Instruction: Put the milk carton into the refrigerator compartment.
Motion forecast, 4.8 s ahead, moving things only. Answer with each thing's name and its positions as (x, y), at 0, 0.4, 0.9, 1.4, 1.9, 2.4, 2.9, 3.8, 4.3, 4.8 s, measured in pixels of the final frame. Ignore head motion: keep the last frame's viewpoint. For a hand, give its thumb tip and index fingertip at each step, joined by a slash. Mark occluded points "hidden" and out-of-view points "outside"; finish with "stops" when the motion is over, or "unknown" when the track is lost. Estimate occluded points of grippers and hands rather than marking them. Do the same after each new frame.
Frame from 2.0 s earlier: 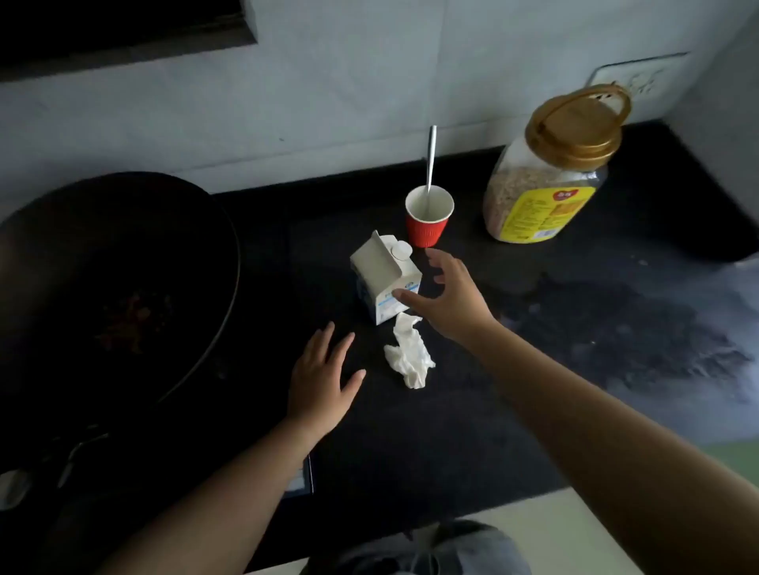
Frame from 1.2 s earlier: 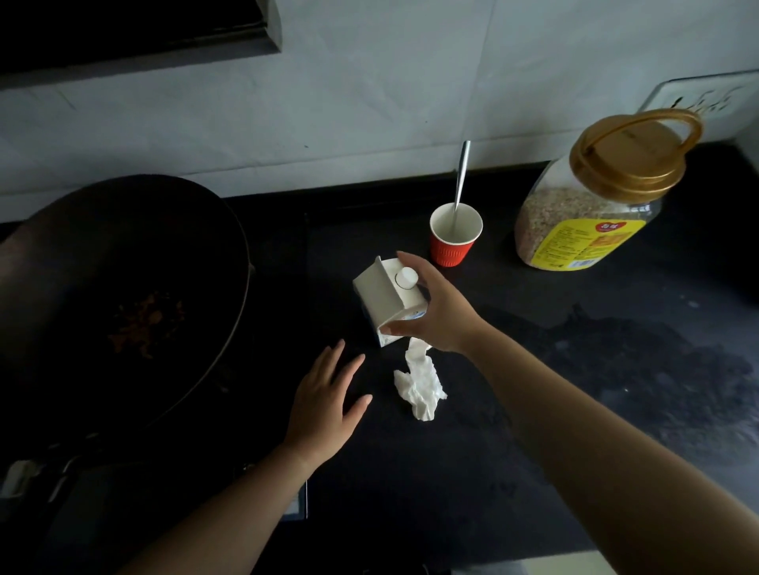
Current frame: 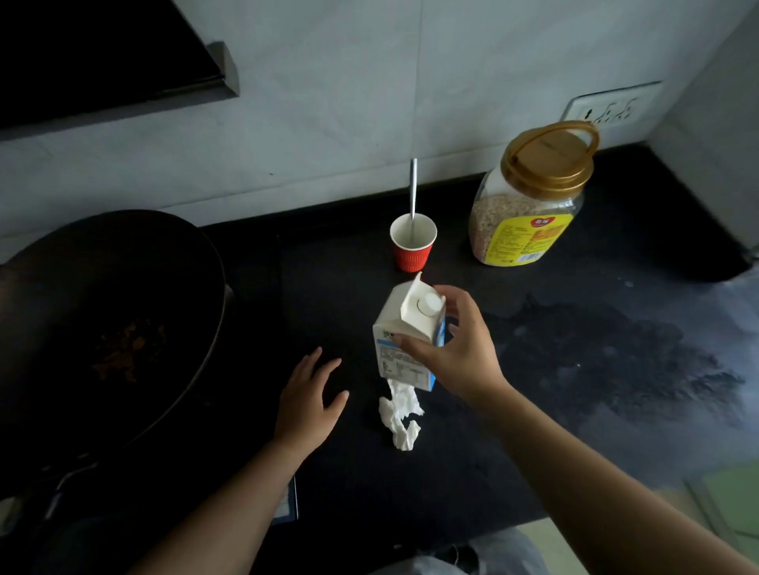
white and blue milk carton: (409, 337) (512, 463) outside outside hidden hidden hidden hidden hidden hidden
left hand: (346, 391)/(338, 358) (376, 446)/(381, 444) outside outside unknown
right hand: (395, 341)/(428, 293) (510, 459)/(520, 394) outside outside unknown

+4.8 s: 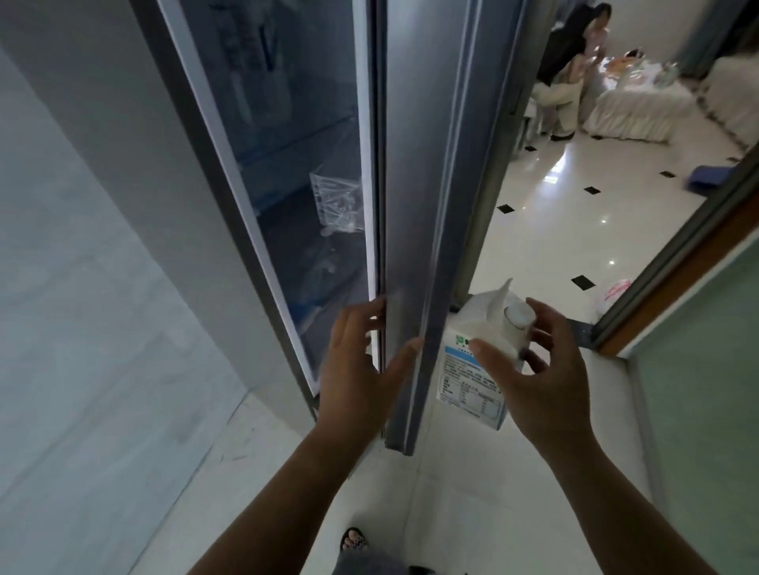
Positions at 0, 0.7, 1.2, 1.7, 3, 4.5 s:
white and blue milk carton: (483, 357) (678, 381) (669, 281) (646, 249) (226, 103) (193, 106)
gray upper refrigerator door: (445, 190) (551, 146) (578, 126) (592, 134) hidden hidden
left hand: (424, 346)/(394, 304) (594, 211)/(602, 186) (632, 158)/(659, 140) (579, 160)/(587, 118) (216, 90)/(119, 19) (210, 80)/(123, 24)
right hand: (478, 348)/(517, 303) (681, 377)/(733, 334) (661, 269)/(742, 248) (642, 238)/(682, 212) (215, 74)/(215, 35) (198, 105)/(193, 45)

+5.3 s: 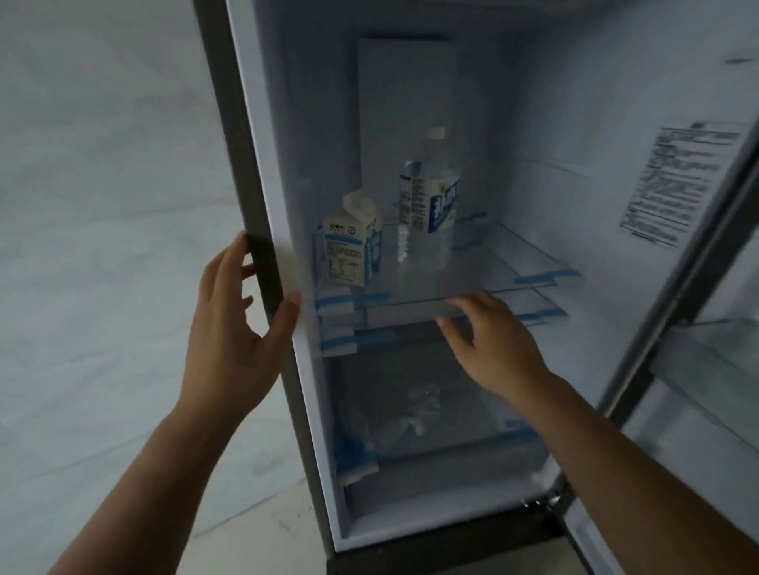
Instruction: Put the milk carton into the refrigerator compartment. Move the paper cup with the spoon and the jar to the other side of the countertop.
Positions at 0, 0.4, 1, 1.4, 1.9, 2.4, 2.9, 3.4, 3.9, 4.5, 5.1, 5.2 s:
gray upper refrigerator door: (700, 409) (700, 409) outside outside outside outside outside (533, 333) (456, 303) outside stops
left hand: (301, 299)/(255, 228) (619, 485)/(588, 394) outside outside unknown
right hand: (440, 317)/(450, 300) outside unknown

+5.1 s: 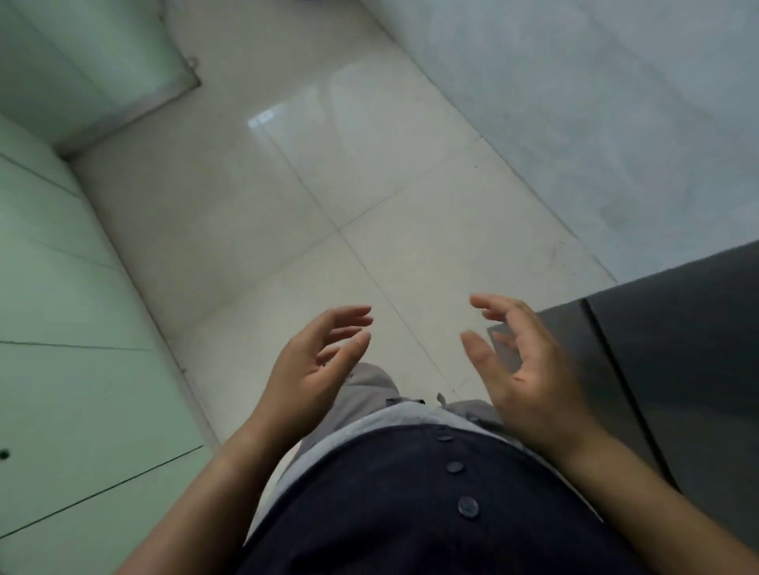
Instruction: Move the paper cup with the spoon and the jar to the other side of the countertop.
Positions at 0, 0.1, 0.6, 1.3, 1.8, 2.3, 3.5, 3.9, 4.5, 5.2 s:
left hand: (369, 334)/(376, 312) (305, 307)/(316, 291) (75, 240)/(89, 230) outside outside outside outside outside outside outside
right hand: (467, 334)/(465, 299) (398, 300)/(400, 275) (148, 185)/(162, 187) outside outside outside outside outside outside outside

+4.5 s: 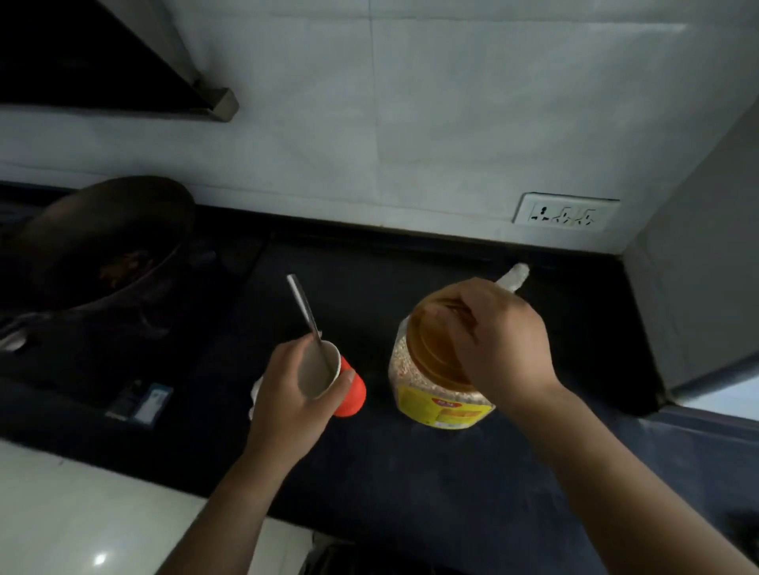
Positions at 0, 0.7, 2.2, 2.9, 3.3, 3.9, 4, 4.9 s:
red paper cup: (331, 379) outside outside outside outside outside outside outside
metal spoon: (308, 320) outside outside outside outside outside outside outside
jar with gold lid and yellow label: (441, 369) outside outside outside outside outside outside outside
left hand: (353, 376)/(332, 339) outside outside outside outside outside outside outside
right hand: (438, 303)/(433, 301) outside outside outside outside outside outside outside

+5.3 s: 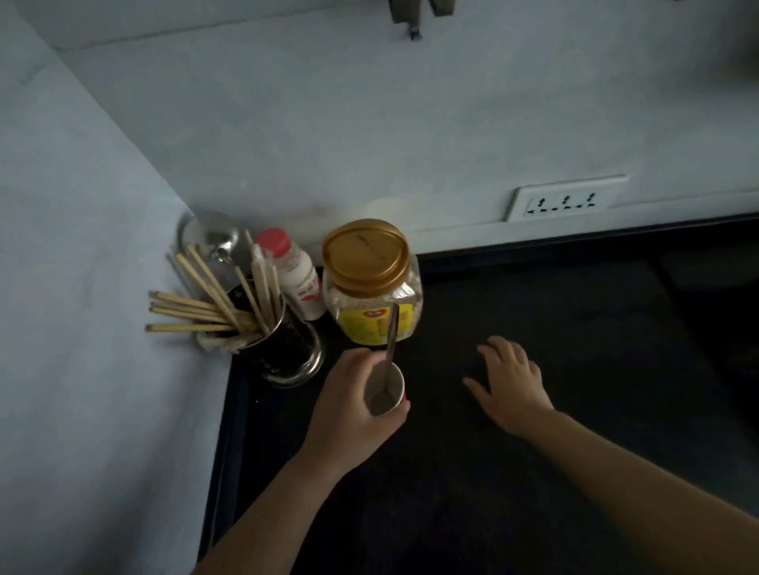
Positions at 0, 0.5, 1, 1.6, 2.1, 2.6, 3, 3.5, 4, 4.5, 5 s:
red paper cup: (385, 389) (425, 374) (434, 350) (426, 354) stops
metal spoon: (390, 350) (433, 338) (440, 317) (433, 320) (439, 313) (444, 305) (339, 327) (218, 338) (232, 319) (243, 325) (192, 386)
left hand: (411, 404)/(396, 360) (447, 387)/(435, 344) (453, 360)/(437, 321) (446, 373)/(428, 325) (450, 374)/(433, 329) (411, 349)/(407, 331) (276, 359)/(281, 353) (156, 302)/(167, 307) (220, 291)/(222, 291) (258, 327)/(255, 308) (256, 418)/(246, 393)
right hand: (464, 377)/(480, 340) (486, 396)/(496, 360) (485, 396)/(496, 363) (474, 362)/(490, 330) (442, 293)/(443, 299) (464, 280)/(462, 275) (396, 344)/(400, 322) (383, 452)/(384, 400) (388, 453)/(387, 401) (387, 454)/(388, 402) (414, 492)/(428, 435)

